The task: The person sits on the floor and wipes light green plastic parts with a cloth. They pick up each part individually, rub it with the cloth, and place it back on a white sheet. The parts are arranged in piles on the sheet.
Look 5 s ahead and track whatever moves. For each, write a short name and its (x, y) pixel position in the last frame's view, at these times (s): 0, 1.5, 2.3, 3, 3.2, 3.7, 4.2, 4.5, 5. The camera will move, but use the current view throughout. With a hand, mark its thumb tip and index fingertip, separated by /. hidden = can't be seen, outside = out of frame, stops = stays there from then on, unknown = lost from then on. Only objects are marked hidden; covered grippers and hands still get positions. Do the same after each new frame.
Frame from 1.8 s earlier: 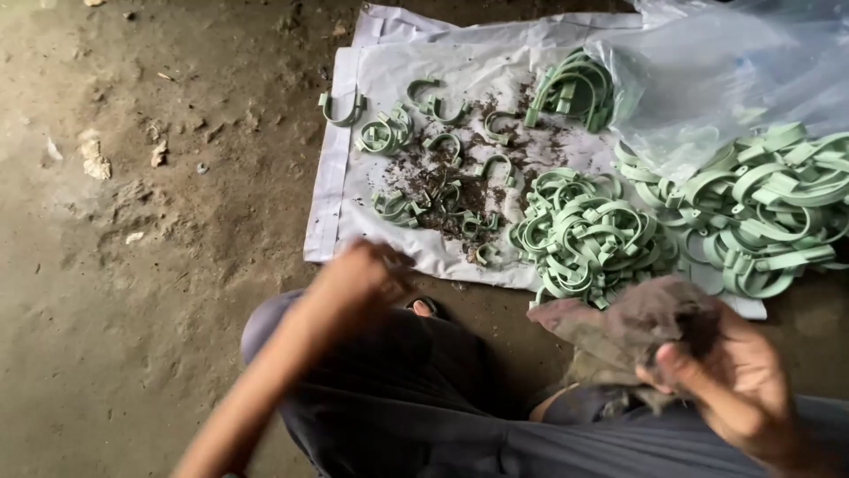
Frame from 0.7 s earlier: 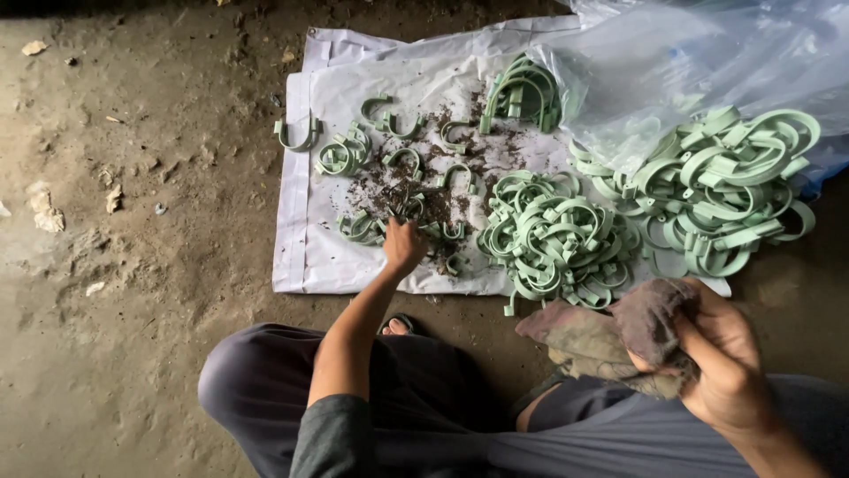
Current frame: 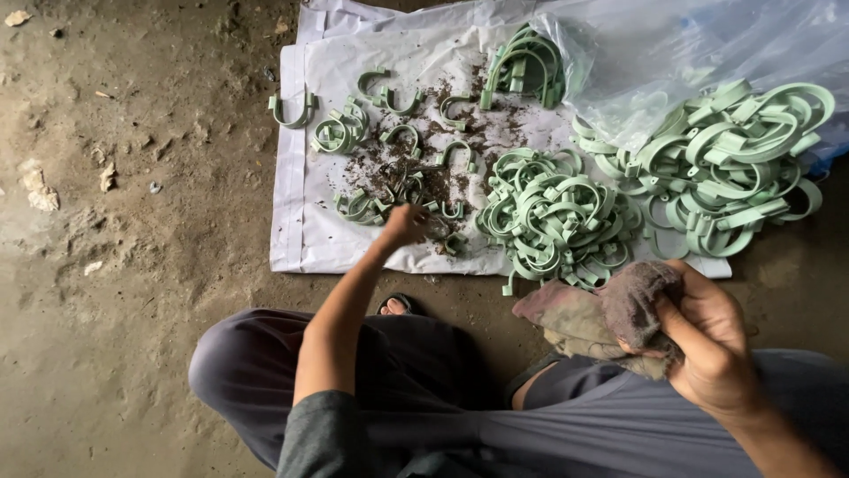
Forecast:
dirty pink-brown cloth: (610, 319) (607, 319) (611, 322) (613, 325) (615, 327) (618, 327) (603, 317) (606, 308) (605, 295)
bunch of thin dark scraps: (418, 212) (430, 240) (407, 230) (444, 214) (449, 209) (140, 204) (182, 324) (240, 292) (240, 292)
left hand: (427, 222)/(431, 223) (471, 269)/(457, 236) (410, 234)/(396, 244) (450, 218)/(465, 202) (453, 209)/(461, 212) (112, 202)/(140, 194) (142, 304)/(147, 314) (253, 288)/(214, 281) (385, 210)/(383, 209)
right hand: (659, 306)/(659, 267) (644, 310)/(629, 286) (655, 307)/(636, 296) (659, 311)/(649, 287) (659, 316)/(645, 296) (664, 311)/(656, 294) (651, 289)/(650, 287) (650, 281)/(644, 267) (648, 268)/(638, 259)

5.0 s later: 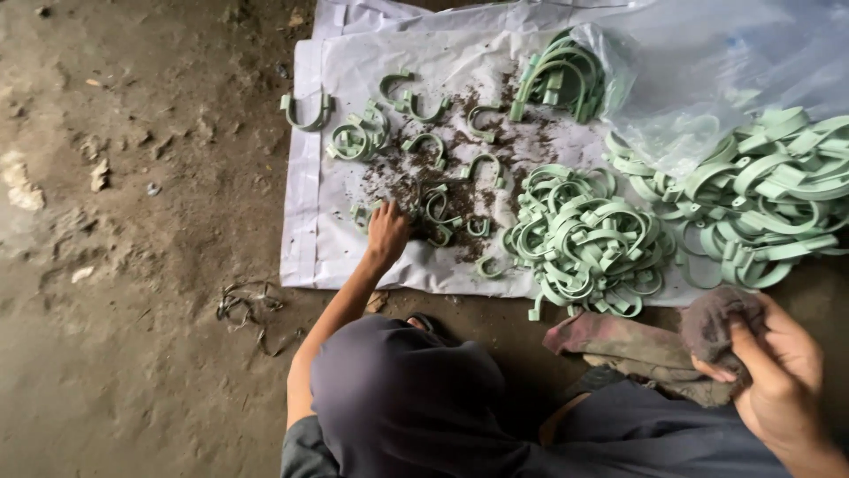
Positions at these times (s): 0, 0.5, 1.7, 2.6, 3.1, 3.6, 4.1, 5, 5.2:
dirty pink-brown cloth: (677, 345) (681, 355) (573, 389) (583, 385) (576, 352) (551, 375) (557, 386) (583, 431) (611, 438)
light green plastic clamp: hidden (454, 254) (573, 364) (560, 352) (564, 358) (549, 370) (559, 385) (564, 410) (567, 407)
left hand: (406, 223)/(404, 221) (457, 265)/(458, 256) (574, 412)/(583, 360) (553, 359)/(539, 316) (571, 373)/(555, 328) (565, 403)/(553, 338) (569, 417)/(571, 358) (583, 455)/(582, 383) (573, 443)/(570, 373)
right hand: (730, 320)/(717, 309) (741, 332)/(728, 324) (570, 384)/(583, 384) (573, 366)/(576, 375) (588, 358)/(587, 354) (559, 375)/(552, 366) (564, 394)/(564, 372) (581, 416)/(578, 420) (635, 430)/(617, 422)

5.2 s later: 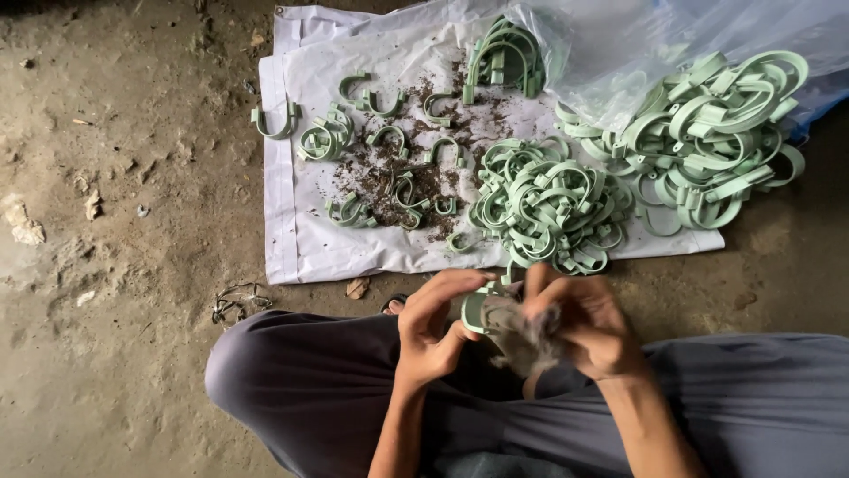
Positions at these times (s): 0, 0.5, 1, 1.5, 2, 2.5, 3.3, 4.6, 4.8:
dirty pink-brown cloth: (525, 337) (518, 294) (524, 295) (487, 302) (492, 311) (498, 319) (523, 304) stops
light green plastic clamp: (476, 309) (490, 305) (503, 270) (482, 263) (480, 286) (483, 291) (504, 290) (501, 285) (508, 294)
left hand: (479, 334)/(482, 284) (494, 327)/(495, 283) (489, 293)/(466, 250) (474, 284)/(477, 270) (475, 297)/(476, 292) (478, 304)/(479, 301) (478, 298)/(491, 306) (480, 294)/(488, 302) (494, 312)/(506, 311)
right hand: (542, 325)/(531, 324) (534, 271)/(526, 265) (517, 289)/(534, 286) (487, 303)/(488, 287) (495, 304)/(500, 287) (499, 316)/(502, 304) (517, 308)/(512, 299) (525, 307)/(515, 300) (533, 284)/(528, 271)

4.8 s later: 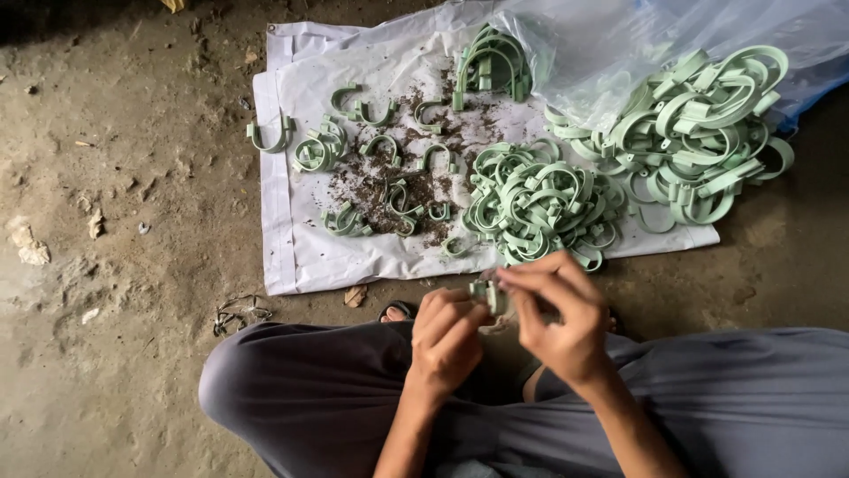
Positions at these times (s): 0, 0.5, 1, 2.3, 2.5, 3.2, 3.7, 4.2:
dirty pink-brown cloth: (499, 305) (498, 303) (508, 295) (502, 265) (510, 278) (506, 286) (493, 302) (492, 295)
light green plastic clamp: (487, 295) (491, 296) (492, 282) (479, 274) (496, 284) (491, 304) (494, 289) (472, 267)
left hand: (474, 313)/(486, 312) (465, 305)/(486, 314) (494, 298)/(502, 301) (477, 288)/(466, 322) (454, 292)/(462, 251) (478, 299)/(482, 305) (474, 295)/(469, 313) (462, 285)/(461, 259)
right hand: (511, 283)/(505, 271) (503, 303)/(478, 271) (497, 276)/(488, 261) (481, 275)/(482, 259) (506, 287)/(514, 272) (507, 330)/(511, 337) (499, 335)/(508, 345) (510, 291)/(515, 282)

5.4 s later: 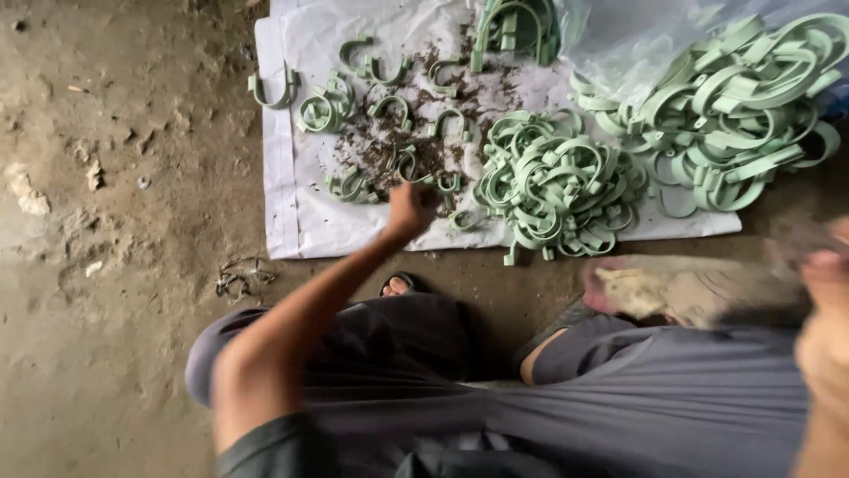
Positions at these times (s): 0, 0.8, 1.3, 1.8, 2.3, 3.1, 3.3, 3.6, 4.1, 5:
dirty pink-brown cloth: (703, 285) (664, 264) (672, 249) (667, 249) (637, 268) (591, 288) (574, 300) (606, 291) (615, 289) (590, 303)
light green plastic clamp: (431, 198) (481, 231) (486, 227) (486, 227) (486, 227) (486, 227) hidden hidden hidden hidden
small light green plastic clamp: (450, 183) (450, 183) (450, 183) (457, 173) (428, 147) (573, 288) (559, 291) (577, 299) (584, 301) (567, 308)
left hand: (436, 196)/(437, 204) (488, 228)/(479, 225) (438, 185)/(442, 173) (456, 180)/(453, 187) (437, 144)/(432, 147) (574, 306)/(566, 291) (553, 291)/(551, 280) (553, 302)/(557, 302) (509, 303)/(567, 306) (541, 297)/(556, 306)
right hand: (825, 249)/(805, 243) (733, 252)/(759, 249) (735, 241)/(761, 243) (725, 234)/(742, 237) (679, 246)/(691, 243) (593, 248)/(573, 259) (578, 281)/(562, 297) (615, 262)/(606, 270) (622, 280)/(619, 262) (571, 287)/(567, 293)

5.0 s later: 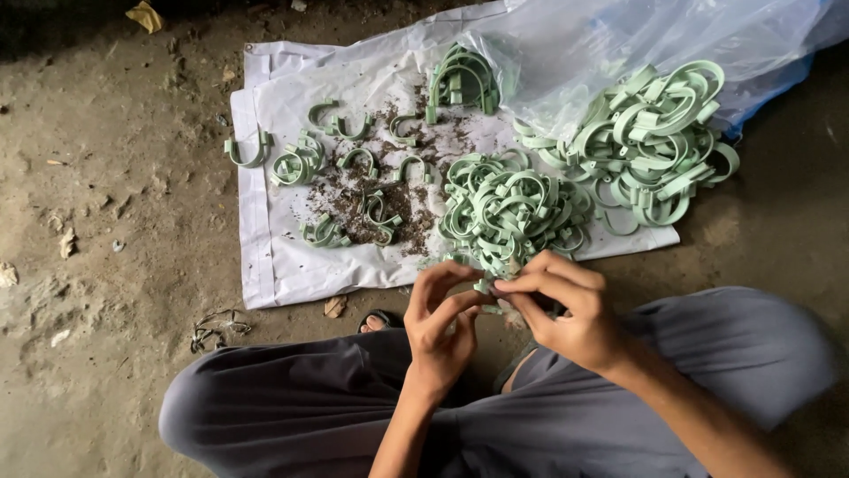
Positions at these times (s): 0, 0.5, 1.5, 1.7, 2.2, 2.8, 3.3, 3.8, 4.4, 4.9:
dirty pink-brown cloth: (515, 292) (510, 266) (558, 256) (558, 255) (591, 250) (577, 257) (562, 258) (510, 273) (470, 296) (493, 283)
small light green plastic clamp: (488, 292) (484, 276) (425, 251) (440, 252) (440, 252) (440, 252) (440, 252) hidden hidden hidden
light green plastic clamp: (383, 235) (383, 235) (383, 235) (383, 235) (383, 235) (370, 233) (344, 203) (365, 265) (422, 285) (430, 285)
left hand: (474, 292)/(489, 299) (475, 285)/(481, 283) (430, 249)/(428, 240) (462, 276)/(449, 284) (482, 294)/(471, 292) (379, 252)/(376, 234) (356, 205)/(361, 212) (412, 283)/(407, 276) (456, 295)/(458, 295) (461, 299)/(461, 297)
right hand: (499, 281)/(494, 285) (514, 281)/(501, 279) (602, 222)/(616, 231) (610, 218)/(623, 228) (651, 212)/(666, 221) (637, 216)/(652, 226) (616, 217)/(628, 219) (526, 264)/(530, 244) (483, 293)/(460, 299) (504, 252)/(494, 252)

